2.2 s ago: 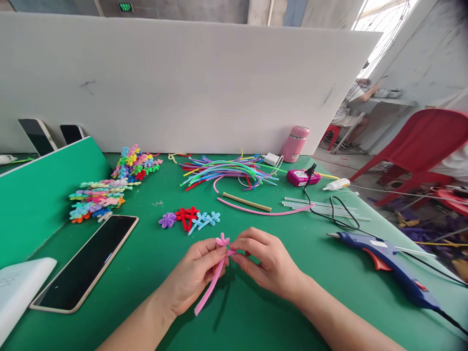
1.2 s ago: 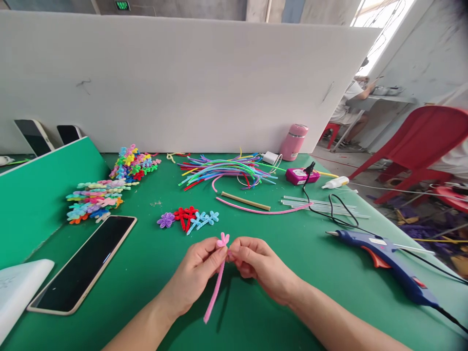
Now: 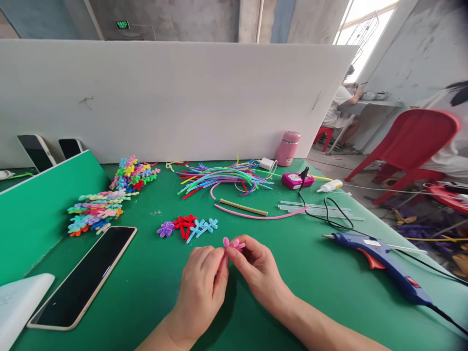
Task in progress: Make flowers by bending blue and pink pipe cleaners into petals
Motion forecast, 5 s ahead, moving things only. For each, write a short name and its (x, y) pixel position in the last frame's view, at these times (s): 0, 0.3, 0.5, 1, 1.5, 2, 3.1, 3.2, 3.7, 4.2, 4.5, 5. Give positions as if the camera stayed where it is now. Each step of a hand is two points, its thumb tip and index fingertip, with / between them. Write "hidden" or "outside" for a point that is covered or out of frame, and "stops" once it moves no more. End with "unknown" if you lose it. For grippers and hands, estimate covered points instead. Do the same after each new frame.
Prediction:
pink pipe cleaner flower: (230, 247) (232, 247) (236, 255) (231, 262) (229, 263) (231, 262) (210, 231) (210, 231) (220, 238) stops
left hand: (225, 261)/(233, 257) (229, 265)/(238, 265) (230, 257)/(229, 276) (225, 260)/(220, 275) (233, 260)/(236, 273) (234, 260)/(228, 285) (214, 242)/(217, 262) (214, 242)/(213, 262) (212, 246)/(220, 243) (208, 243)/(213, 247) (208, 242)/(213, 244) (208, 243)/(213, 249)
right hand: (228, 248)/(229, 254) (231, 248)/(239, 257) (232, 248)/(243, 258) (231, 251)/(239, 262) (231, 248)/(236, 260) (228, 248)/(236, 259) (209, 227)/(216, 241) (208, 228)/(215, 242) (216, 230)/(223, 243) (216, 227)/(225, 245) (215, 227)/(225, 245) (216, 229)/(229, 245)

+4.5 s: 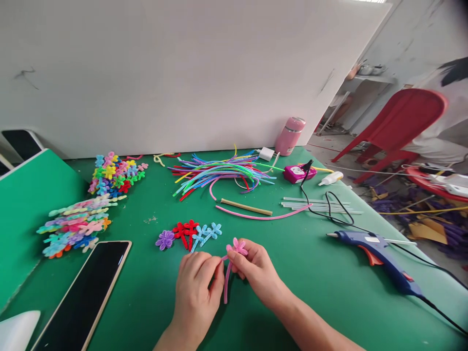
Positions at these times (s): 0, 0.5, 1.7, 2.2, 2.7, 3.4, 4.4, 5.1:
pink pipe cleaner flower: (231, 258) (234, 258) (226, 245) (223, 256) (220, 270) (217, 268) stops
left hand: (220, 264)/(225, 265) (220, 265)/(226, 270) (217, 265)/(217, 283) (215, 257)/(216, 274) (223, 263)/(218, 278) (220, 260)/(222, 266) (218, 257)/(216, 268) (219, 257)/(217, 273)
right hand: (227, 249)/(237, 263) (228, 249)/(242, 263) (234, 244)/(238, 256) (227, 265)/(235, 275) (223, 281)/(232, 287) (225, 261)/(230, 270) (224, 271)/(216, 266) (231, 261)/(224, 254)

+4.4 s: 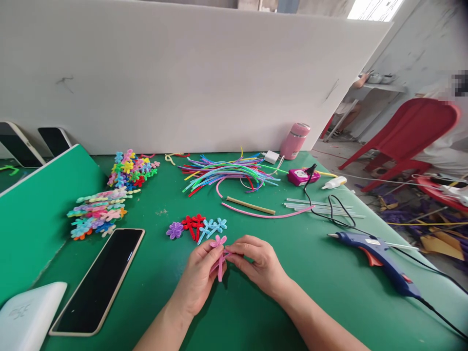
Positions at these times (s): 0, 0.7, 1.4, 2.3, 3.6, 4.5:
pink pipe cleaner flower: (222, 254) (223, 252) (225, 252) (223, 252) (221, 251) (235, 255)
left hand: (224, 244)/(222, 254) (225, 244)/(223, 259) (222, 244)/(224, 258) (226, 244)/(226, 248) (223, 244)/(225, 253) (230, 263)/(234, 276)
right hand: (229, 257)/(221, 253) (235, 249)/(230, 243) (230, 251)/(233, 259) (229, 248)/(230, 256) (232, 253)/(226, 244) (236, 262)/(244, 266)

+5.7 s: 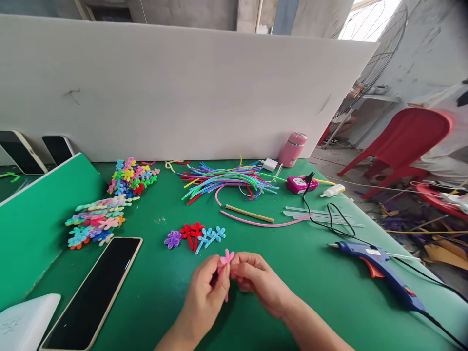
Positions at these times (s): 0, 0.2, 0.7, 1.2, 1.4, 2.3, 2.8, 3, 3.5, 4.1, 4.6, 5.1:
pink pipe cleaner flower: (227, 264) (226, 267) (223, 259) (220, 260) (219, 264) (237, 281) (238, 281) (237, 282) (240, 275) (245, 281) (248, 290) (244, 279)
left hand: (228, 267)/(229, 283) (228, 263)/(232, 272) (223, 257)/(226, 264) (218, 255)/(219, 270) (222, 256)/(215, 275) (245, 276)/(234, 297) (239, 270)/(230, 292) (239, 270)/(230, 291) (240, 270)/(234, 288) (245, 277)/(237, 294) (252, 287)/(242, 304) (239, 270)/(240, 283)
right hand: (232, 267)/(237, 276) (231, 259)/(238, 273) (232, 253)/(235, 267) (229, 266)/(228, 277) (227, 270)/(229, 284) (247, 286)/(257, 299) (247, 285)/(249, 301) (247, 280)/(246, 293) (249, 281)/(245, 283) (249, 292)/(252, 295) (251, 289)/(258, 309) (249, 280)/(250, 295)

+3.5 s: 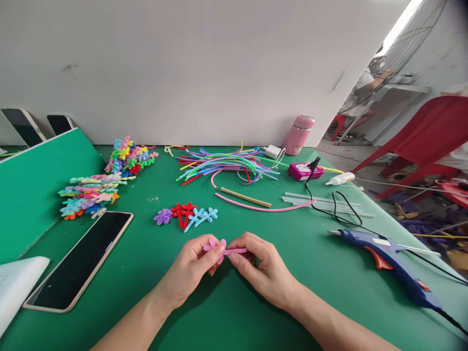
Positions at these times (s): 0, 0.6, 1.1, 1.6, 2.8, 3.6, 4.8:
pink pipe cleaner flower: (222, 251) (227, 256) (228, 264) (226, 253) (225, 259) (220, 259) (225, 237)
left hand: (223, 245)/(214, 263) (227, 252)/(217, 269) (232, 261)/(221, 278) (221, 243)/(221, 257) (227, 251)/(216, 270) (225, 245)/(213, 264) (227, 236)/(216, 253)
right hand: (231, 257)/(228, 259) (228, 266)/(234, 271) (231, 262)/(238, 284) (229, 254)/(231, 271) (229, 263)/(234, 283) (228, 265)/(226, 257) (233, 239)/(233, 254)

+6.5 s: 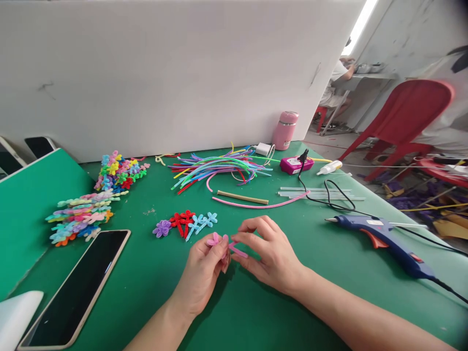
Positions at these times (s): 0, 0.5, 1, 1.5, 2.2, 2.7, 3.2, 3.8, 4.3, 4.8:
left hand: (227, 237)/(219, 256) (229, 237)/(223, 256) (234, 245)/(227, 261) (239, 250)/(230, 273) (227, 237)/(220, 258) (231, 241)/(218, 261) (238, 246)/(232, 267) (227, 238)/(219, 257) (233, 243)/(221, 260) (238, 245)/(229, 262)
right hand: (236, 251)/(233, 239) (237, 251)/(230, 246) (241, 253)/(244, 265) (238, 251)/(248, 265) (237, 251)/(231, 241) (237, 253)/(239, 257) (242, 250)/(252, 261) (241, 252)/(233, 245) (241, 253)/(239, 259) (243, 248)/(251, 260)

